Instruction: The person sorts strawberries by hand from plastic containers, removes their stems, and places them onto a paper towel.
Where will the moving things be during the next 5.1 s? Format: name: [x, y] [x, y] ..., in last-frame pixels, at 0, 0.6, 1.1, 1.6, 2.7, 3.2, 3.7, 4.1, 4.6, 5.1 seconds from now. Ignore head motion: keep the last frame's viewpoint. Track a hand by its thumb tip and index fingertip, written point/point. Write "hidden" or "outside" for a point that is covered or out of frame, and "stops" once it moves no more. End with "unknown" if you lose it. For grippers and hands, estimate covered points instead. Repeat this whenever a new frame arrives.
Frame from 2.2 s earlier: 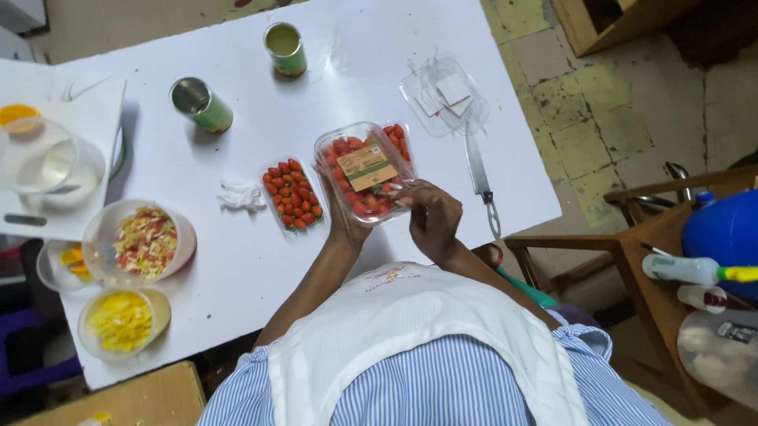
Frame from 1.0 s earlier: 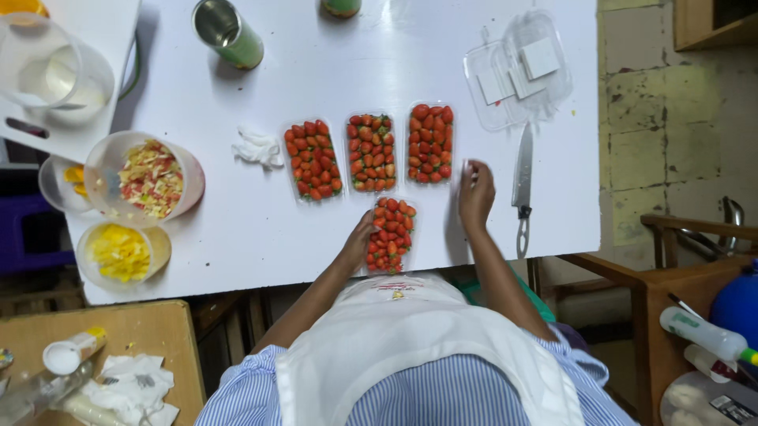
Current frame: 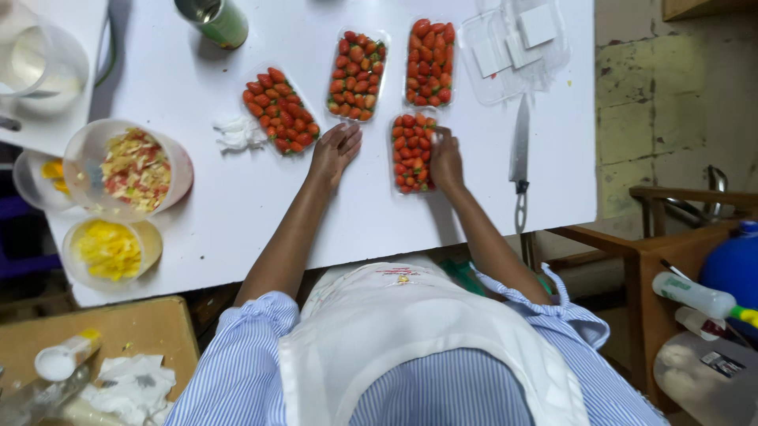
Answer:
clear punnet of small strawberries: [415, 153] [403, 162] [364, 163] [345, 161] [345, 161] [345, 161] [345, 161] [343, 166] [387, 166] [433, 176]
printed plastic bag of paper towels: hidden outside outside outside [240, 240] [249, 224] [232, 205] stops
white paper towel: hidden hidden hidden hidden hidden [331, 168] [319, 180] [208, 185] [221, 183] [281, 190]
left hand: [345, 128]/[346, 125] [427, 206]/[421, 154] [389, 203]/[381, 156] [414, 212]/[394, 173] [235, 245]/[241, 235] [224, 233]/[220, 227] [301, 210]/[289, 173] [195, 211]/[202, 189] [274, 209]/[276, 176] [392, 124]/[383, 76]
right hand: [435, 136]/[436, 130] [701, 212]/[739, 195] unknown

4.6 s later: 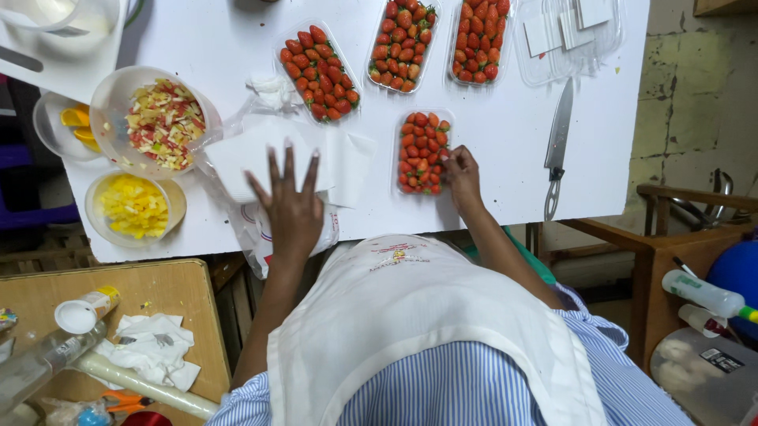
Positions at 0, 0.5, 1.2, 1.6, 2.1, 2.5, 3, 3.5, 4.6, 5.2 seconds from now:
clear punnet of small strawberries: [423, 153] [471, 168] [456, 138] [424, 116] [461, 122] [485, 114] [512, 136] [514, 159] [417, 139] [400, 159]
clear punnet of leafy strawberries: [402, 44] [408, 39] [378, 40] stops
white paper towel: [263, 160] [324, 172] [324, 172] [324, 172] [324, 172] [324, 172] [324, 172] [347, 177] [443, 167] [419, 179]
left hand: [314, 191]/[322, 156] [434, 110]/[434, 57] [443, 178]/[415, 102] [417, 145]/[396, 113] [437, 166]/[426, 110] [432, 160]/[422, 108] [377, 150]/[378, 132] [326, 172]/[324, 167] [437, 184]/[449, 165] [392, 193]/[369, 166]
right hand: [444, 157]/[450, 162] [495, 173]/[484, 159] [471, 135]/[468, 120] [422, 121]/[441, 92] [460, 131]/[475, 108] [490, 127]/[506, 101] [546, 145]/[527, 125] [557, 165]/[521, 145] [452, 155]/[436, 138] [423, 179]/[407, 166]

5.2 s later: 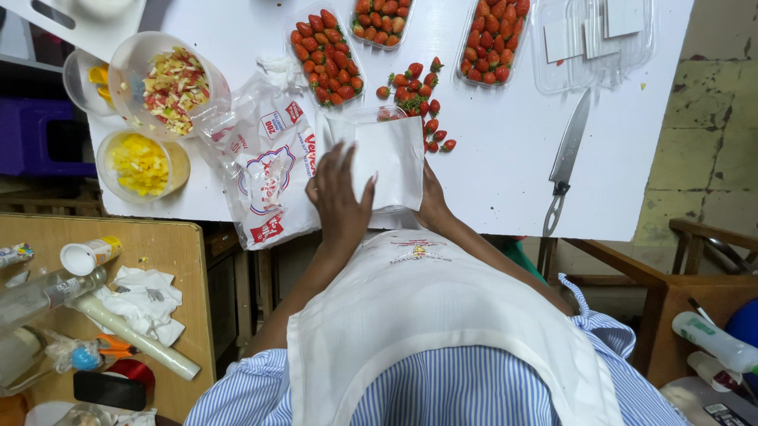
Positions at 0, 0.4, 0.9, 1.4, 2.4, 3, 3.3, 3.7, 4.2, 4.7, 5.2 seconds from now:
clear punnet of small strawberries: [393, 148] [358, 172] [360, 160] [357, 156] [370, 157] [361, 167] stops
white paper towel: [379, 160] [349, 177] [355, 159] [348, 154] [364, 156] [348, 162] stops
left hand: [373, 178]/[349, 147] [338, 175]/[307, 161] [342, 165]/[316, 146] [404, 200]/[377, 157] [348, 163]/[340, 155] [366, 185]/[369, 155] [360, 190]/[364, 154] [371, 195]/[375, 153] [372, 195]/[374, 154] [376, 183]/[372, 155] [406, 163]/[414, 154]
right hand: [411, 169]/[399, 156] [399, 158]/[392, 142] [446, 120]/[451, 108] [437, 134]/[431, 118] [399, 158]/[405, 154] [383, 162]/[393, 164] [379, 161]/[395, 165] [391, 154]/[393, 163] [400, 143]/[425, 113] [447, 125]/[447, 119] [417, 141]/[437, 117]

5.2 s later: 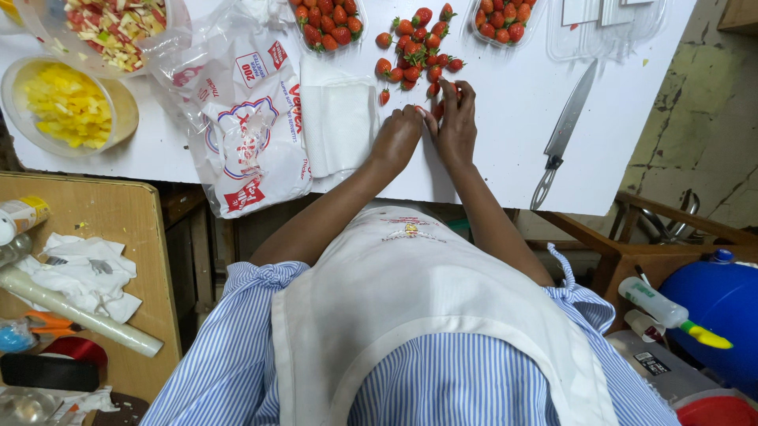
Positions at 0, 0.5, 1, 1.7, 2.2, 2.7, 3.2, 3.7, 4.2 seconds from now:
single red strawberry: hidden hidden hidden [456, 67] [456, 67] [456, 67] [456, 67] [456, 67] [473, 59]
left hand: [402, 128]/[412, 119] [378, 127]/[376, 109] [433, 195]/[439, 199] [335, 117]/[341, 103] [388, 91]/[391, 70] [394, 84]/[404, 67] [394, 46]/[401, 54] [361, 108]/[364, 95] [394, 110]/[414, 105]
right hand: [421, 106]/[445, 79] [429, 91]/[439, 85] [418, 97]/[431, 85] [350, 130]/[351, 122] [396, 67]/[393, 48] [458, 99]/[467, 80] [470, 86]/[466, 75] [394, 110]/[390, 101] [471, 60]/[487, 47]

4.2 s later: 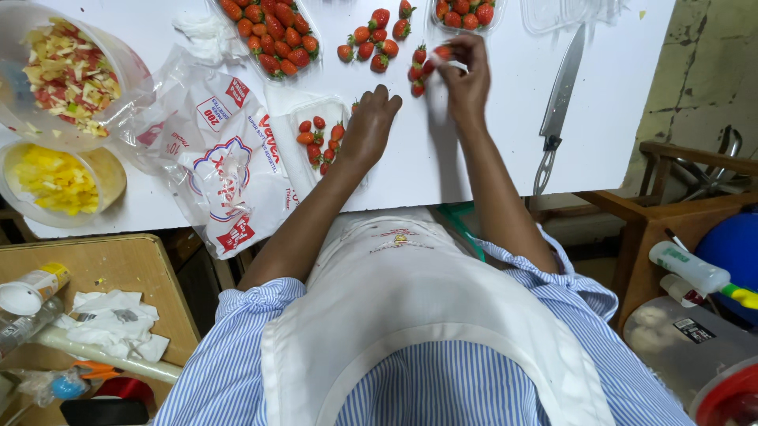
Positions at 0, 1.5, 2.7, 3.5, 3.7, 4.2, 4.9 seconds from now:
clear punnet of small strawberries: [328, 146] [328, 146] [328, 146] [328, 146] [325, 150] [364, 110] [366, 110]
white paper towel: [320, 146] [320, 146] [320, 146] [320, 146] [305, 147] [324, 104] [323, 105]
single red strawberry: [442, 53] [604, 127] stops
left hand: [371, 120]/[390, 111] [331, 139]/[335, 128] [359, 82]/[357, 67] [287, 147]/[297, 129] [296, 158]/[276, 151] [325, 128]/[323, 112] [376, 164]/[374, 133]
right hand: [438, 57]/[453, 40] [359, 118]/[357, 107] [346, 154]/[345, 135] [369, 37]/[370, 19] [378, 44]/[378, 31] [383, 118]/[374, 99] [396, 112]/[384, 100]

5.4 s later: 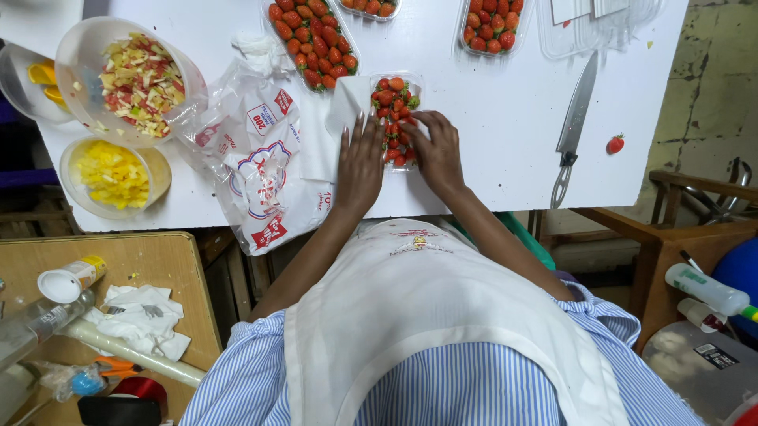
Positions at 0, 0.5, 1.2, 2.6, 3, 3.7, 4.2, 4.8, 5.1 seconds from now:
clear punnet of small strawberries: [394, 122] [394, 124] [404, 125] [412, 130] [415, 129] [426, 128] [426, 123] stops
white paper towel: [354, 109] [358, 116] [370, 139] [416, 135] [418, 132] [430, 131] [429, 128] [416, 112] [417, 114]
left hand: [384, 154]/[384, 128] [351, 131]/[335, 97] [363, 124]/[359, 96] [421, 118]/[419, 98] [409, 112]/[425, 98] [433, 152]/[439, 119] [420, 126]/[429, 96] [448, 154]/[454, 144] [444, 152]/[455, 137]
right hand: [411, 136]/[402, 122] [420, 134]/[430, 110] [435, 142]/[439, 143] [443, 153]/[442, 134] [433, 153]/[433, 131] unknown

